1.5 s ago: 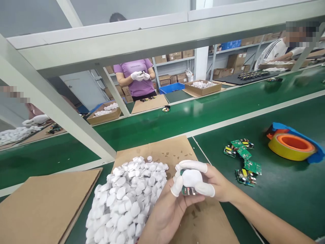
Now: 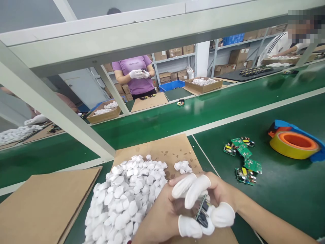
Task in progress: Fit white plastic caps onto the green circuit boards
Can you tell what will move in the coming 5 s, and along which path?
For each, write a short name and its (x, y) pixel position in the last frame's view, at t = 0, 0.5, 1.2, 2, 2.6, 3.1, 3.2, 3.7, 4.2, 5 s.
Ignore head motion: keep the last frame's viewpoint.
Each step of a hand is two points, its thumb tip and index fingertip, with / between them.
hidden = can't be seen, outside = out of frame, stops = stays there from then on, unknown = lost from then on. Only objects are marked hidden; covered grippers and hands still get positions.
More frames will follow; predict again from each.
green circuit board with white cap: (203, 211) (202, 201) (193, 200) (194, 203) (193, 193) (194, 192) (194, 191) (195, 189) (190, 185) hidden
left hand: (209, 237)/(205, 198) (209, 218)/(206, 198) (193, 207)/(198, 193) (195, 198)/(204, 177) (195, 190)/(200, 183) (197, 193)/(201, 179) (199, 190)/(201, 180) (195, 181)/(198, 174) (186, 175)/(191, 174) (178, 170)/(186, 175)
right hand: outside/(196, 226) (221, 231)/(191, 220) (218, 199)/(182, 180) (205, 210)/(183, 189) (196, 203)/(181, 187) (194, 203)/(183, 195) (194, 202)/(183, 195) (191, 193)/(180, 191) (189, 187)/(175, 181) (190, 169)/(176, 160)

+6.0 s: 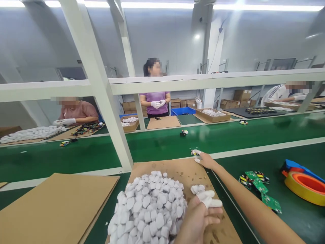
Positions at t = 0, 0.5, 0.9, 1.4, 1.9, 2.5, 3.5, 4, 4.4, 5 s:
green circuit board with white cap: (195, 153) (261, 140) stops
green circuit board: (245, 181) (247, 182) (226, 181) (193, 190) (185, 185) (186, 185) (197, 190) (196, 192) (193, 188) (196, 192)
white plastic cap: (198, 188) (198, 188) (198, 188) hidden hidden (203, 196) (206, 189) (210, 185) (207, 189) (208, 183)
left hand: (208, 195)/(211, 193) (210, 194)/(213, 192) (209, 193)/(210, 188) (187, 190)/(195, 184) (183, 188)/(186, 179) (182, 187)/(185, 177) (197, 191)/(204, 184) (191, 194)/(196, 186) (193, 189)/(190, 174) (194, 194)/(192, 182)
right hand: (193, 155)/(193, 151) (260, 190)/(238, 176) (223, 178)/(222, 180) (205, 181)/(208, 189) (205, 196)/(200, 196) (204, 199)/(201, 199) (204, 181)/(200, 187) (211, 175)/(205, 180) (204, 186)/(201, 184) (205, 181)/(204, 181)

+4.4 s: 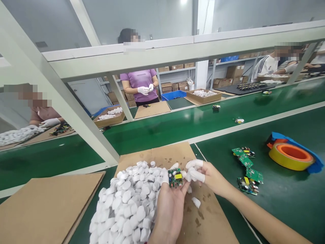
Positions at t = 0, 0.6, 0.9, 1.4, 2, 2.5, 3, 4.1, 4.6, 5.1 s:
green circuit board: (175, 178) (179, 181) (176, 179) (184, 175) (188, 176) (188, 177) (195, 182) (199, 190) (210, 205) (201, 193)
white plastic cap: (193, 174) (195, 167) (193, 165) (198, 165) (201, 164) (205, 164) (207, 168) (210, 190) (222, 207) (209, 189)
left hand: (176, 178)/(173, 163) (178, 183)/(177, 171) (172, 182)/(177, 171) (181, 170)/(186, 167) (185, 174)/(185, 166) (185, 174)/(187, 170) (192, 180)/(194, 171) (210, 200)/(200, 180) (217, 231)/(201, 188) (206, 196)/(205, 178)
right hand: (187, 174)/(185, 171) (190, 167)/(190, 166) (193, 159)/(188, 160) (194, 164)/(192, 163) (199, 162)/(193, 154) (199, 163)/(193, 161) (205, 175)/(204, 167) (216, 185)/(196, 188) (223, 204)/(199, 183) (221, 190)/(204, 180)

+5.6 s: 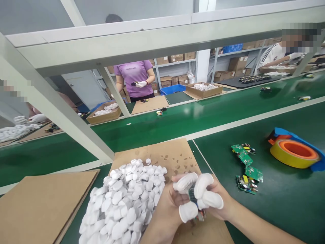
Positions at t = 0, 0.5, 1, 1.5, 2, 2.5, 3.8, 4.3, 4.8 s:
green circuit board: (197, 201) (195, 201) (195, 203) (196, 202) (198, 202) (210, 225) (197, 195) (199, 209) (203, 215)
white plastic cap: (203, 202) (202, 200) (200, 196) (198, 193) (202, 205) (220, 234) (203, 198) (205, 216) (209, 222)
left hand: (209, 211)/(203, 184) (208, 219)/(196, 182) (195, 195)/(197, 178) (192, 192)/(194, 186) (198, 219)/(198, 187) outside/(206, 200) (206, 218)/(198, 184) (209, 223)/(211, 214) (210, 238)/(207, 210)
right hand: (202, 199)/(197, 197) (200, 209)/(187, 194) (205, 204)/(180, 192) (209, 207)/(184, 183) (215, 204)/(187, 180) unknown

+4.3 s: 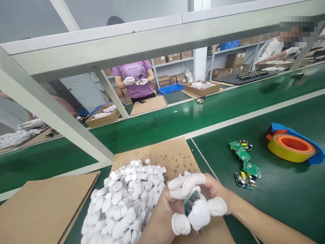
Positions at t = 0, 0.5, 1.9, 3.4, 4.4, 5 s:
green circuit board: hidden hidden (197, 196) (201, 198) (209, 205) (179, 191)
white plastic cap: (200, 213) hidden (200, 197) (203, 202) (211, 215) (180, 183)
left hand: (203, 219)/(207, 211) (205, 233)/(204, 207) (206, 209)/(201, 185) (201, 206)/(200, 187) (202, 230)/(195, 188) (174, 172)/(185, 170)
right hand: (219, 216)/(186, 204) (229, 238)/(184, 206) (199, 212)/(191, 206) (203, 216)/(187, 201) (224, 211)/(192, 218) (182, 190)/(175, 173)

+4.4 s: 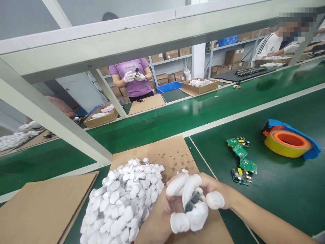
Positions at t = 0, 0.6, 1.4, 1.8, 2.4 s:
green circuit board: (195, 205) (173, 190) (161, 133) stops
white plastic cap: (198, 214) (175, 182) (164, 131) stops
green circuit board: (241, 176) (241, 176) (241, 176) (241, 176) (175, 180)
left hand: (196, 227)/(190, 186) (171, 170)/(182, 168) (183, 180)/(187, 174) (185, 180)/(190, 175) (164, 169)/(171, 165)
right hand: (216, 208)/(186, 216) (178, 188)/(171, 172) (185, 137)/(184, 133) (243, 183)/(226, 168) (178, 172)/(181, 169)

